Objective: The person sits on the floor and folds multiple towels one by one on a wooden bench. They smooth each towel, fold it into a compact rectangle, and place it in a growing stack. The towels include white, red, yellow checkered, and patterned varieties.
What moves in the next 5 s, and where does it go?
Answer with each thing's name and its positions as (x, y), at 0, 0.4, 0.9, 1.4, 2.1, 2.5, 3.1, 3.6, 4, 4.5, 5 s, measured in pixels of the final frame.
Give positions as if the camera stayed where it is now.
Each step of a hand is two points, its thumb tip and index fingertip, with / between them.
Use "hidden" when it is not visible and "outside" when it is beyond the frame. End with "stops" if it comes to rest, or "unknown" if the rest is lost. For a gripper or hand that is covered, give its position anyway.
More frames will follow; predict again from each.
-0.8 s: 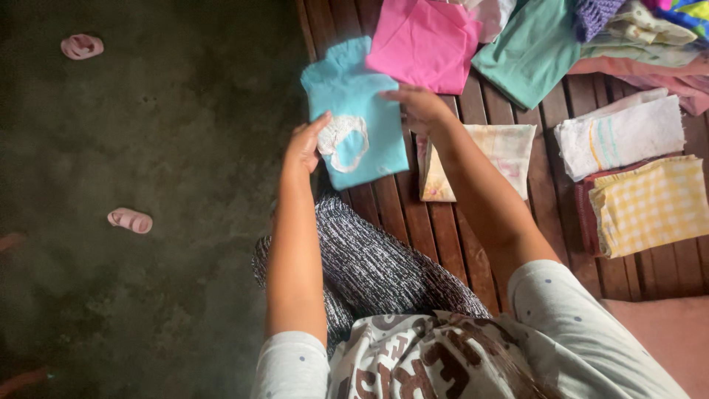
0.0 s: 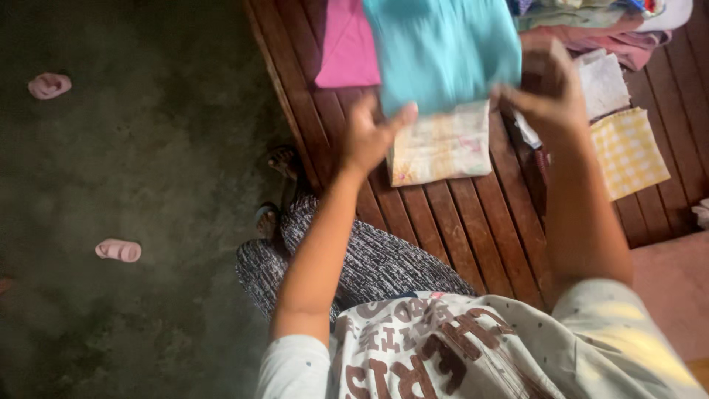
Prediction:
light blue folded cloth: (443, 50) (449, 135) (446, 137) (362, 143) (295, 72) (302, 75) (312, 68) stops
stack of cream patterned cloths: (441, 144) (441, 144) (408, 122) (369, 147) (311, 111) (319, 114) (330, 115) stops
mint green cloth: (472, 38) (472, 38) (472, 38) (472, 38) (475, 33) (473, 32) (430, 86) (423, 102) (422, 103) (429, 143) (429, 149)
bright pink cloth: (349, 44) (349, 44) (349, 44) (376, 39) (374, 32) stops
left hand: (406, 114)/(401, 103) (424, 159)/(404, 151) (420, 148)/(386, 138) (333, 156)/(334, 153) (302, 103)/(308, 97) (321, 105)/(326, 106) (413, 152)/(403, 117) (388, 146)/(360, 122) (379, 136)/(378, 125) (416, 193)/(433, 178) (405, 169)/(394, 160)
right hand: (498, 96)/(509, 60) (472, 156)/(482, 153) (464, 140)/(484, 132) (409, 96)/(413, 71) (439, 89)/(448, 67) (459, 69)/(459, 67) (421, 157)/(417, 150) (462, 60)/(476, 53) (456, 43)/(492, 6) (476, 116)/(499, 99) (408, 112)/(427, 80)

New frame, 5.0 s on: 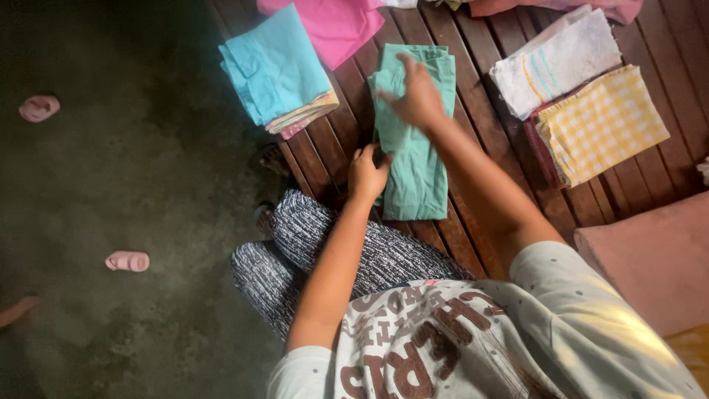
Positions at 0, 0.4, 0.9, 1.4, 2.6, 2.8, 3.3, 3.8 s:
mint green cloth: (414, 133) (416, 130) (454, 131) (455, 129) (417, 129) (420, 125) (420, 128) (420, 148)
left hand: (390, 157)/(378, 149) (383, 164)/(365, 151) (422, 195)/(417, 174) (431, 197)/(437, 183) (390, 175)/(372, 161) (387, 171)/(364, 148) (393, 174)/(385, 171) (370, 172)/(369, 141)
right hand: (384, 98)/(400, 61) (410, 101)/(418, 81) (522, 85)/(509, 73) (532, 87)/(523, 86) (396, 99)/(389, 71) (398, 152)/(389, 123) (448, 185)/(417, 158) (437, 175)/(429, 161)

